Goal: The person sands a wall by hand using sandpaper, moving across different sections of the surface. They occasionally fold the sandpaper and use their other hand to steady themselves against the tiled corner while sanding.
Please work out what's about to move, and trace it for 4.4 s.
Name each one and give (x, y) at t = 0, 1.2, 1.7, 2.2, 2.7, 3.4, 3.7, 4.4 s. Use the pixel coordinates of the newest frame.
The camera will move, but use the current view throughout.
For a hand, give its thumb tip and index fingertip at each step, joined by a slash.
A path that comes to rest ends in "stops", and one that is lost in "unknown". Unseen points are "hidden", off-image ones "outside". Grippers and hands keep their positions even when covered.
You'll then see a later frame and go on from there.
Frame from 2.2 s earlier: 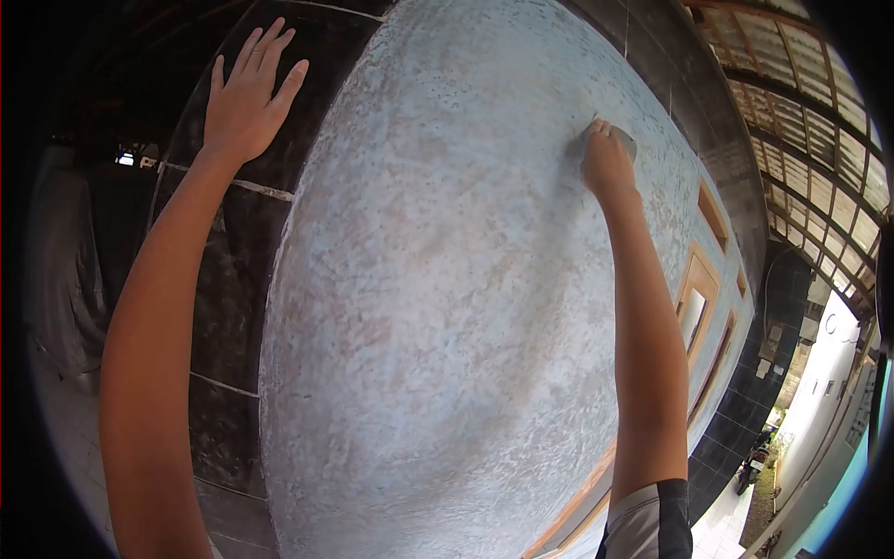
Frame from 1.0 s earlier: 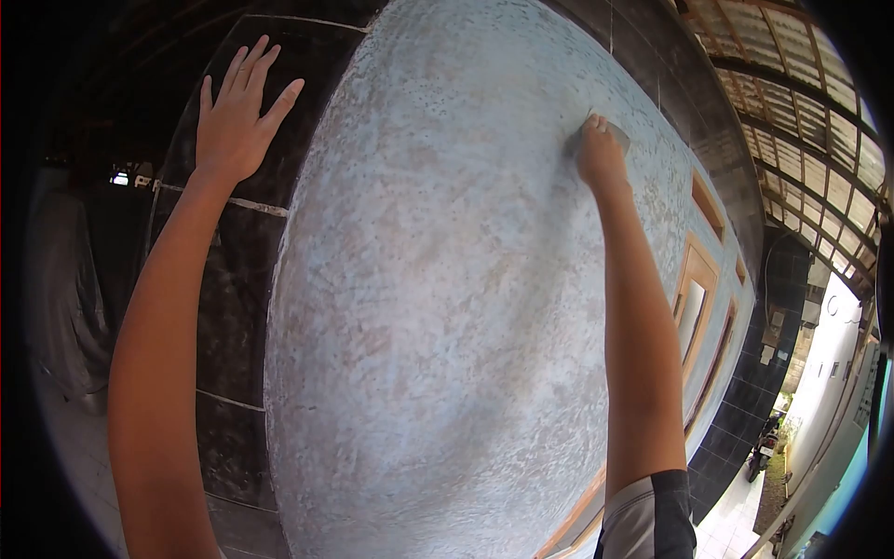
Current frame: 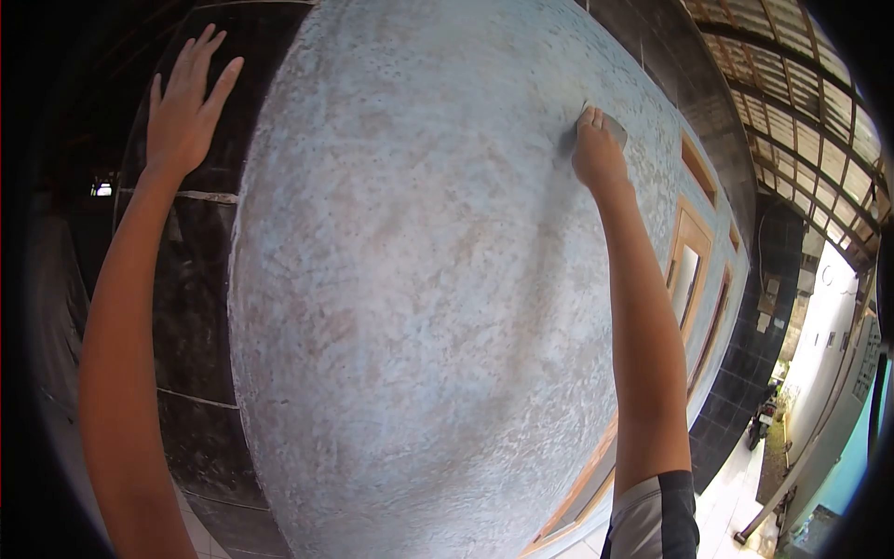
folded gray sandpaper: (606, 129) (612, 155) (621, 153) (608, 172) (559, 215) (555, 209) (554, 206) (549, 178)
left hand: (232, 71)/(218, 30) (213, 83)/(210, 43) (224, 72)/(216, 31) (226, 71)/(217, 32) (227, 68)/(219, 32) (224, 74)/(215, 37) (225, 76)/(215, 39) (213, 65)/(201, 34)
right hand: (583, 138)/(591, 109) (595, 162)/(605, 130) (604, 164)/(611, 133) (587, 186)/(599, 149) (534, 238)/(548, 189) unknown

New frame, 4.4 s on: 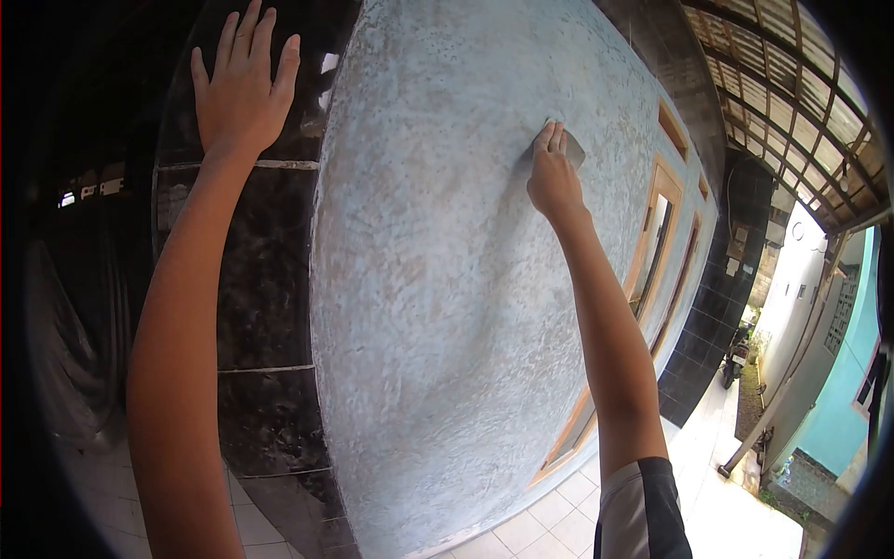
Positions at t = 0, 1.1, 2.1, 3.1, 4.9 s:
folded gray sandpaper: (563, 145) (560, 123) (536, 172) (510, 136) hidden
right hand: (546, 162)/(553, 121) (541, 139)/(549, 98) (527, 203)/(520, 155) (568, 289)/(587, 259) unknown

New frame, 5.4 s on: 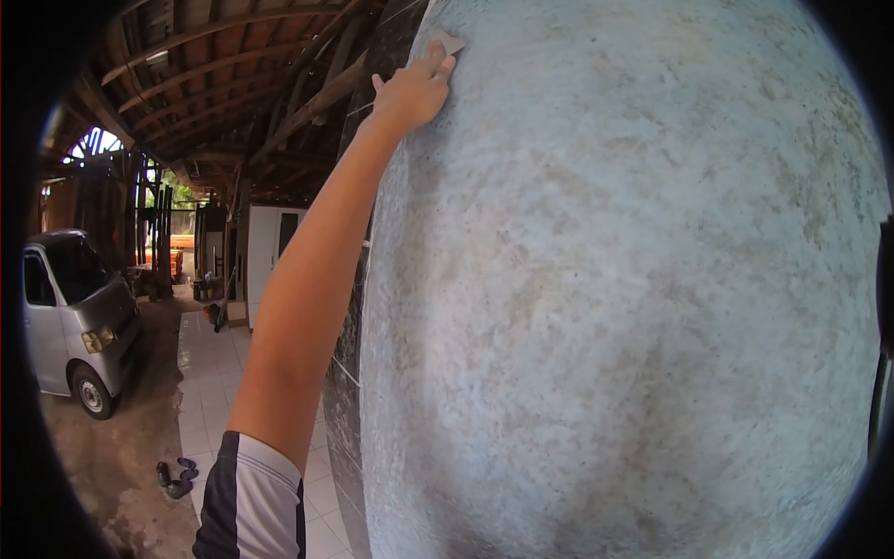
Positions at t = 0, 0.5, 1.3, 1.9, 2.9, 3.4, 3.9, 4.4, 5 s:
folded gray sandpaper: hidden hidden (356, 533) (400, 207) (516, 87) (523, 86) (471, 125) (473, 94) (490, 147)

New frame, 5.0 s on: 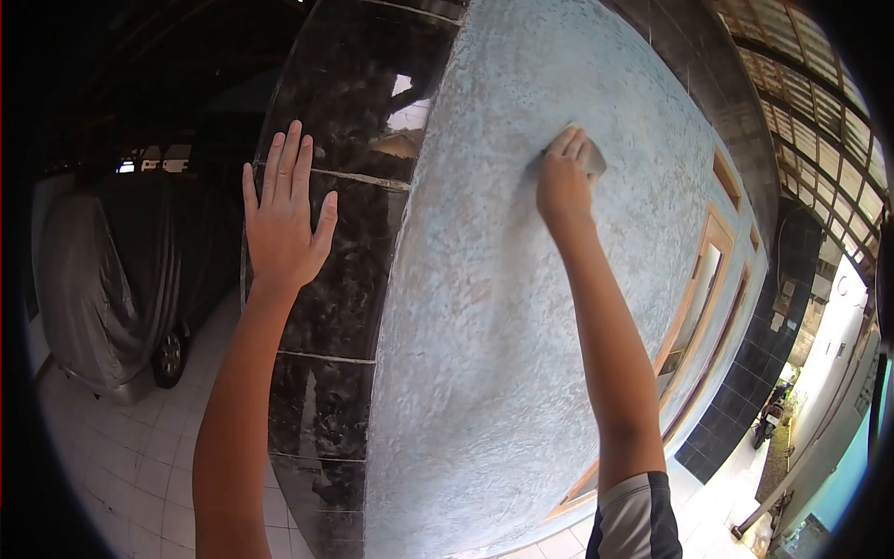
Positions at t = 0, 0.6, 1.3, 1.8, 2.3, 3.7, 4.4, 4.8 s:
folded gray sandpaper: (583, 154) (614, 176) (626, 176) (630, 178) (636, 174) (399, 520) (455, 523) (456, 474)
right hand: (549, 165)/(567, 128) (600, 183)/(616, 152) (610, 184)/(620, 158) (616, 183)/(627, 157) (629, 186)/(639, 159) (431, 532)/(416, 526) (473, 529)/(464, 520) (547, 444)/(560, 423)

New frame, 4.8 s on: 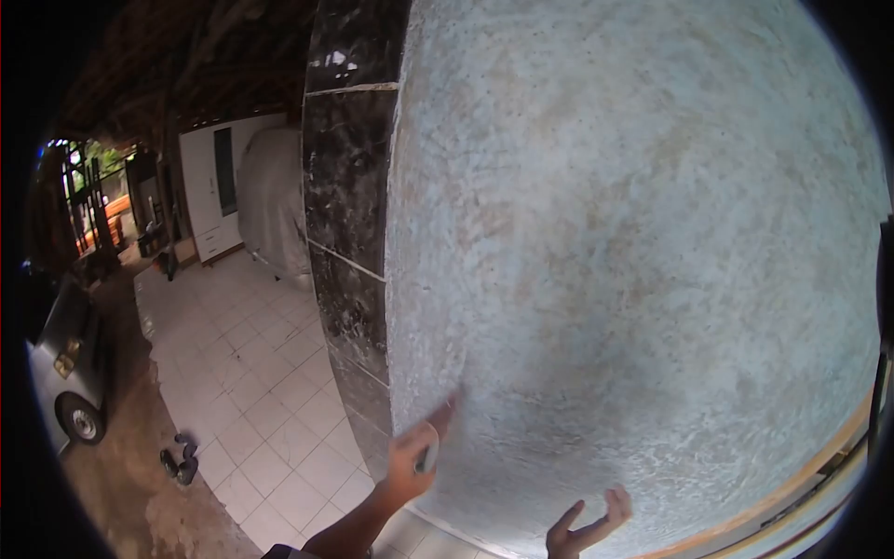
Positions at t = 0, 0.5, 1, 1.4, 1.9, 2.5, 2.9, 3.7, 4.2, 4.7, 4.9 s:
folded gray sandpaper: (426, 450) (480, 381) (490, 326) (490, 321) (460, 382) (410, 436) (478, 409) (537, 419) (537, 423) (608, 459) (617, 464)
left hand: (430, 453)/(444, 441) (474, 405)/(464, 353) (481, 364)/(476, 300) (476, 355)/(473, 291) (444, 408)/(457, 362) (352, 433)/(359, 404) (385, 425)/(386, 368) (396, 414)/(396, 378) (396, 417)/(392, 375) (406, 424)/(375, 362) (430, 420)/(388, 360)
right hand: (574, 500)/(606, 488) (564, 486)/(624, 471) (561, 488)/(619, 472) (568, 486)/(622, 472) (515, 475)/(598, 465) (412, 455)/(402, 433) (473, 437)/(483, 397) (501, 452)/(549, 419) (502, 456)/(552, 427) (563, 483)/(617, 462) (582, 490)/(633, 467)

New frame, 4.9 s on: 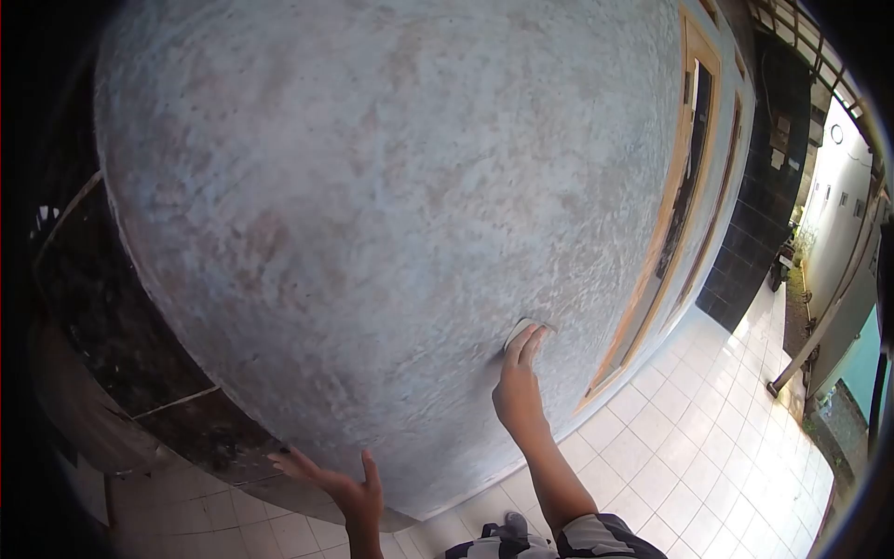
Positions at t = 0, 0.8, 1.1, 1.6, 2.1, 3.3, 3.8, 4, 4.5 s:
folded gray sandpaper: (521, 334) (620, 279) (639, 265) (631, 296) (497, 443) (501, 412) (430, 429) (451, 411) (441, 415)
left hand: (368, 451)/(289, 447) (380, 416)/(316, 408) (373, 421)/(313, 410) (354, 438)/(283, 432) (392, 429)/(319, 427) (267, 457)/(257, 442) (235, 449)/(204, 435) (230, 440)/(206, 427) (233, 432)/(211, 419)
right hand: (520, 374)/(536, 324) (615, 312)/(626, 276) (627, 296)/(645, 262) (616, 324)/(631, 296) (522, 461)/(499, 451) (502, 428)/(502, 402) (425, 451)/(434, 412) (432, 437)/(448, 398) (423, 439)/(434, 403)

